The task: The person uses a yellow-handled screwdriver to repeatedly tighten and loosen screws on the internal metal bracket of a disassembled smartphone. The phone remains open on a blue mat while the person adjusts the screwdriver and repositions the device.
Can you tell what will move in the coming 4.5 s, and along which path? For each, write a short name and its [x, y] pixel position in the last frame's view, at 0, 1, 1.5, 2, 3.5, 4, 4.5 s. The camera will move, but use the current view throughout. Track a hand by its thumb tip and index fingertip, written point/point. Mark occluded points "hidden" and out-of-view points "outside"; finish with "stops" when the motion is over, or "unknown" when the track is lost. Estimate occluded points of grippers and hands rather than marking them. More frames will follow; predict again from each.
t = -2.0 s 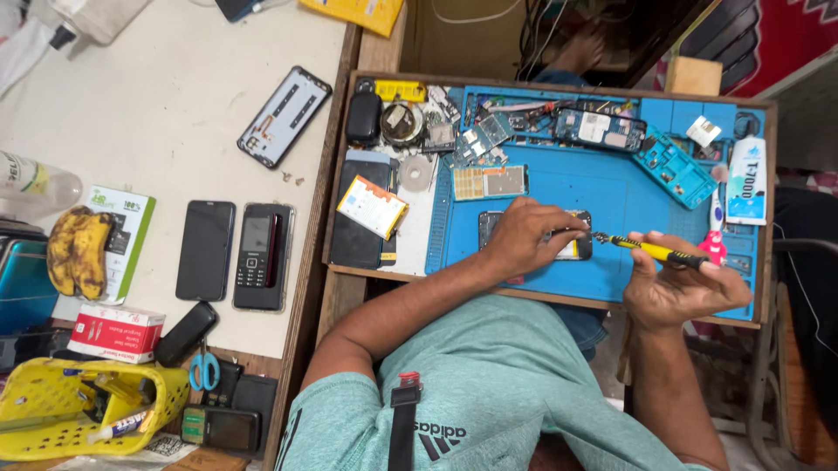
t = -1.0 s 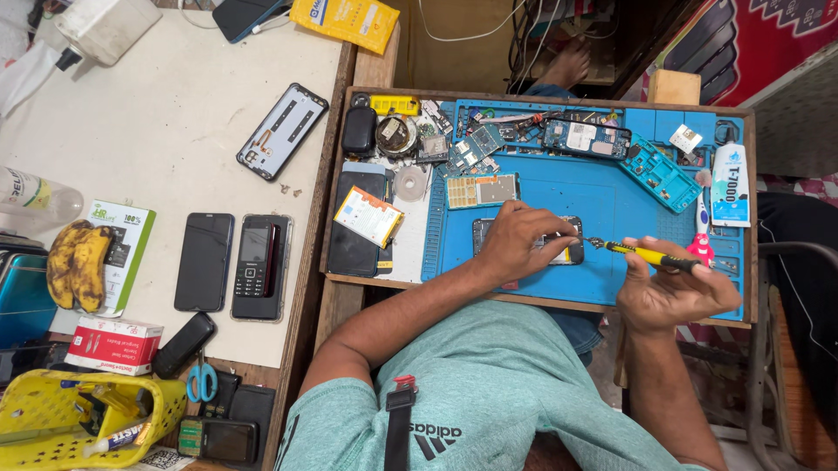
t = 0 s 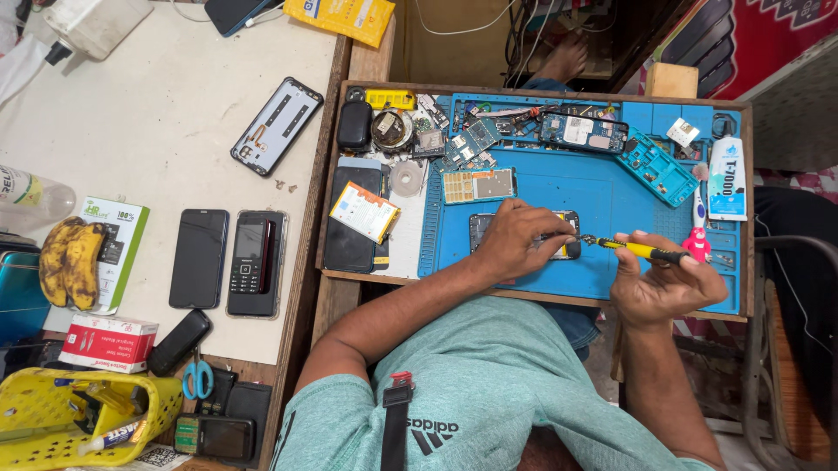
yellow and black screwdriver: [639, 250] [665, 260] [650, 260] hidden [622, 265] [610, 265] [629, 267]
left hand: [570, 245]/[571, 236] [522, 278]/[527, 231] [497, 282]/[499, 237] [498, 279]/[502, 239] [497, 279]/[498, 239] [495, 280]/[491, 239] unknown
right hand: [617, 250]/[682, 258] [626, 266]/[722, 270] [622, 262]/[695, 261] [632, 258]/[722, 269] [593, 272]/[657, 267] [591, 285]/[644, 271] [608, 286]/[665, 275]

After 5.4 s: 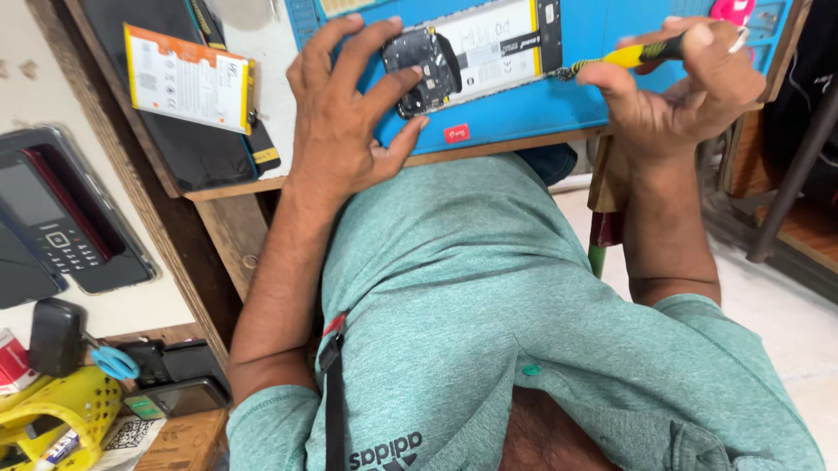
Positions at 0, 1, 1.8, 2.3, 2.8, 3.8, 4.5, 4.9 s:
yellow and black screwdriver: [625, 56] [612, 66] [585, 75] [585, 77] [579, 72] [607, 43] outside outside
left hand: [420, 125]/[413, 84] [410, 131]/[405, 85] [398, 138]/[387, 89] [399, 137]/[388, 89] [400, 136]/[390, 88] [403, 126]/[392, 78] [415, 132]/[409, 87] [419, 132]/[410, 87]
right hand: [581, 96]/[680, 48] [565, 99]/[655, 59] [555, 96]/[648, 66] [559, 93]/[647, 64] [552, 88]/[633, 66] [582, 46]/[680, 14] outside unknown

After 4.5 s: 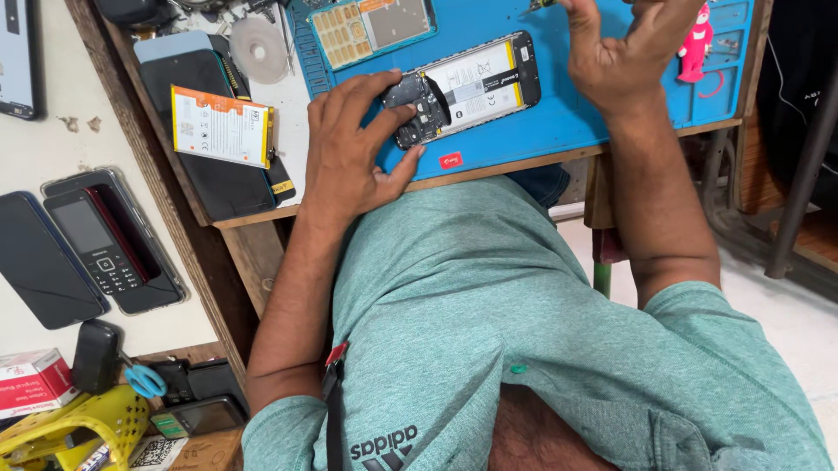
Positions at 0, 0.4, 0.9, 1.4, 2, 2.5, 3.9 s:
yellow and black screwdriver: [547, 3] outside outside outside [625, 5] [630, 14] hidden
left hand: [418, 152]/[410, 114] [421, 153]/[412, 115] [507, 89]/[494, 67] [497, 80]/[489, 74] [500, 83]/[492, 77] [501, 85]/[497, 77] [405, 175]/[391, 136]

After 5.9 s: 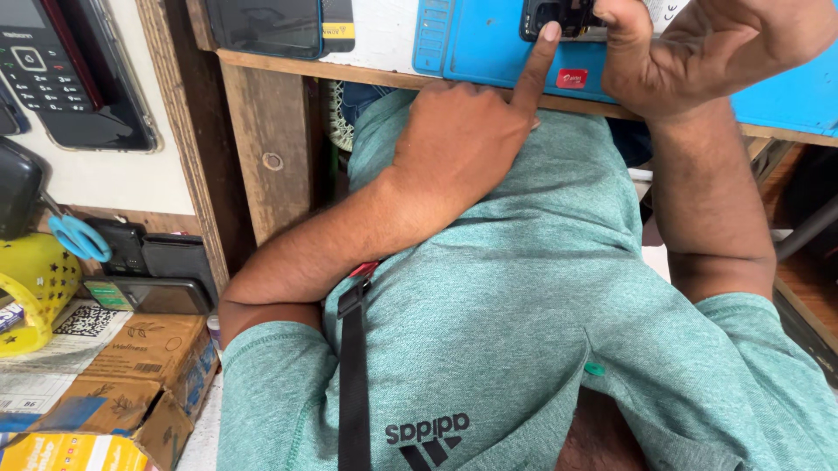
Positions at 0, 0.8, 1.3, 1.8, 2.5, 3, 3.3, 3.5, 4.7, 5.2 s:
left hand: [524, 109]/[545, 25] [532, 140]/[550, 31] [518, 84]/outside [531, 62]/outside [599, 13]/outside [716, 1]/outside outside outside outside outside
right hand: [605, 3]/outside [572, 34]/outside [551, 38]/outside [549, 23]/outside outside outside outside outside outside outside

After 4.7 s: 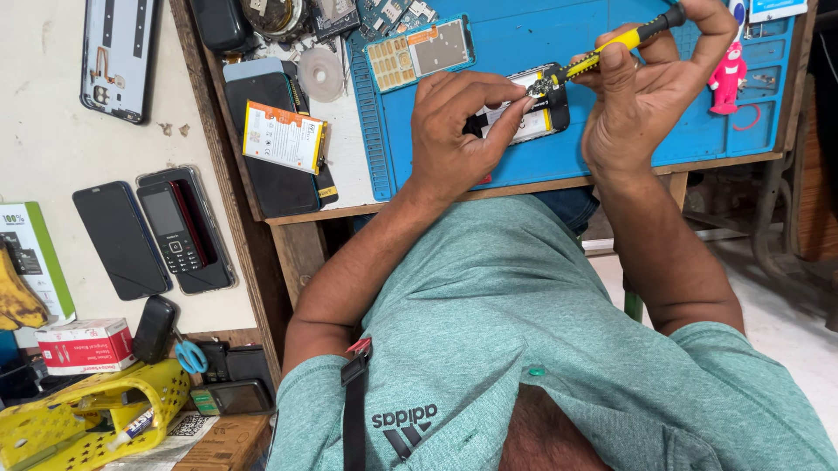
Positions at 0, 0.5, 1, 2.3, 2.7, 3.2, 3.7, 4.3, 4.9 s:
yellow and black screwdriver: [621, 43] [639, 52] [643, 49] [620, 44] [621, 41] [607, 37] [608, 41] [615, 40] [605, 46]
left hand: [528, 106]/[519, 98] [513, 111]/[508, 110] [515, 115]/[506, 102] [524, 113]/[527, 76] [528, 122]/[524, 92] [524, 115]/[519, 92] [524, 113]/[521, 95] [519, 108]/[516, 94] [493, 103]/[487, 99]
right hand: [613, 49]/[678, 16] [625, 59]/[707, 31] [633, 59]/[712, 31] [605, 49]/[681, 14] [608, 49]/[685, 13] [613, 43]/outside [607, 47]/[691, 1] [599, 46]/[678, 13] [595, 46]/[671, 13]

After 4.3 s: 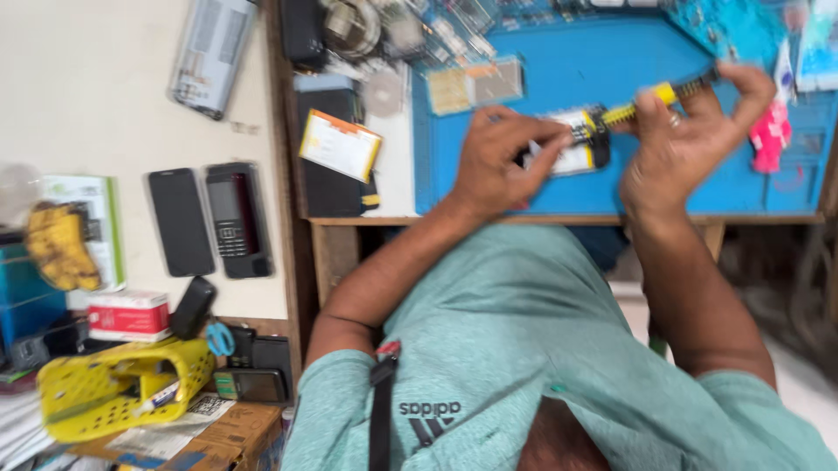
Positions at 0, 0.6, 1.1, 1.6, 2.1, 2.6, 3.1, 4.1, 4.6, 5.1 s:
yellow and black screwdriver: [659, 96] [649, 99] [668, 111] [677, 110] [672, 119] [675, 106] [745, 129] [689, 142] [658, 142] [632, 143]
left hand: [564, 146]/[563, 133] [541, 138]/[536, 135] [545, 138]/[550, 136] [549, 132]/[557, 128] [551, 129]/[562, 126] [556, 127]/[567, 126] [563, 155]/[568, 128] [532, 195]/[533, 139] [529, 196]/[531, 146] [529, 197]/[530, 147]
right hand: [643, 99]/[719, 77] [640, 98]/[713, 76] [660, 114]/[738, 101] [666, 113]/[753, 104] [655, 123]/[751, 117] [629, 112]/[751, 92] [617, 134]/[737, 108] [651, 152]/[777, 141] unknown

